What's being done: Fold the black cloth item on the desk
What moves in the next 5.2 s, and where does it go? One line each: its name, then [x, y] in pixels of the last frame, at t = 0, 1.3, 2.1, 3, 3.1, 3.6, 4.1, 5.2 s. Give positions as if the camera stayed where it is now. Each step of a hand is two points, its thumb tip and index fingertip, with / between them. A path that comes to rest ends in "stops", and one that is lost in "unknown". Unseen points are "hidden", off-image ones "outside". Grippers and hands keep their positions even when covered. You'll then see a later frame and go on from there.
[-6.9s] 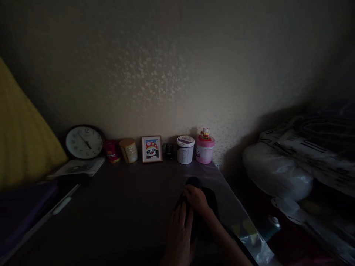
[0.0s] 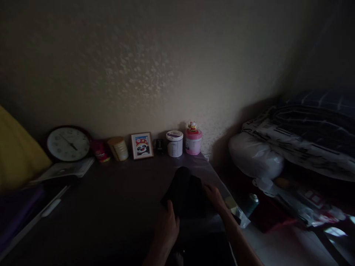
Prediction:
left hand: [176, 217]/[169, 201] [178, 217]/[168, 201] [177, 207]/[170, 201] [175, 217]/[171, 195] [175, 216]/[170, 195] [177, 212]/[169, 194] stops
right hand: [205, 186]/[202, 185] [180, 180]/[182, 174] [181, 188]/[176, 186] [174, 173]/[172, 175] [181, 170]/[179, 167] [195, 177]/[192, 176] [191, 184]/[187, 184] [191, 181]/[187, 182]

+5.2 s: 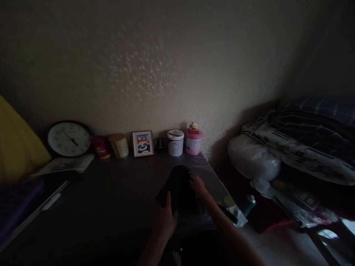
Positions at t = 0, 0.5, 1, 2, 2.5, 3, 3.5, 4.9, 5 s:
black folding umbrella: [179, 191] [176, 190] [173, 190] [172, 191] stops
left hand: [176, 209]/[168, 192] [173, 208]/[163, 195] [170, 207]/[162, 197] [169, 210]/[157, 196] [168, 217]/[163, 196] stops
right hand: [191, 180]/[187, 180] [188, 177]/[186, 177] [180, 171]/[179, 169] [165, 183]/[163, 178] [168, 187]/[163, 187] [169, 172]/[165, 172] [192, 174]/[189, 176] [180, 173]/[177, 171] [180, 173]/[177, 170]

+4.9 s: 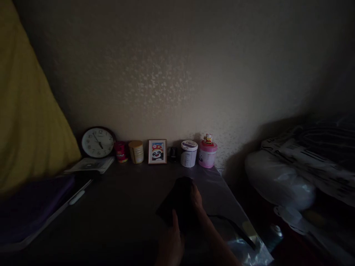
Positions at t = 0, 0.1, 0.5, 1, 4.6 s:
black folding umbrella: [180, 204] [180, 204] [178, 202] [179, 202] [187, 197]
left hand: [179, 234]/[173, 211] [179, 234]/[173, 211] [181, 229]/[177, 214] [187, 232]/[181, 223] unknown
right hand: [192, 187]/[189, 183] [192, 186]/[189, 182] [185, 185]/[189, 180] [178, 191]/[189, 182] [189, 188]/[192, 183]

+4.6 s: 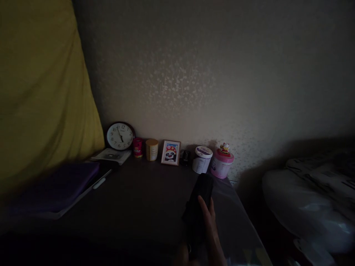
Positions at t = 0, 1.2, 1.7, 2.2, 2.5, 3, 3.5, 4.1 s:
black folding umbrella: [199, 208] [197, 213] [195, 216] [196, 218] [195, 217] stops
right hand: [201, 199]/[204, 193] [197, 199]/[202, 196] [196, 202]/[200, 197] [198, 202]/[199, 200] [195, 203]/[199, 199] [197, 204]/[197, 202] [194, 205]/[196, 205] [192, 210]/[201, 200]

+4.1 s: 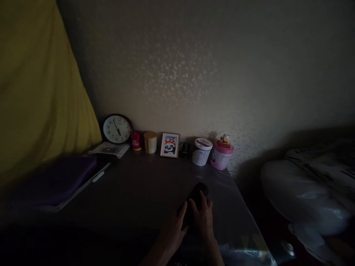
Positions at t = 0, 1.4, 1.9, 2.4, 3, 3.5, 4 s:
black folding umbrella: [193, 207] [192, 205] [190, 207] [190, 208] [192, 208] [187, 207] [185, 205]
left hand: [186, 227]/[186, 202] [184, 228]/[190, 208] [180, 234]/[181, 209] [172, 235]/[181, 209] [171, 237]/[179, 211] [172, 222]/[168, 202] [162, 221]/[167, 197]
right hand: [192, 200]/[201, 191] [188, 200]/[187, 204] [196, 193]/[193, 194] [190, 202]/[183, 195] [220, 212]/[216, 207] [222, 215]/[217, 211] [222, 215]/[217, 211]

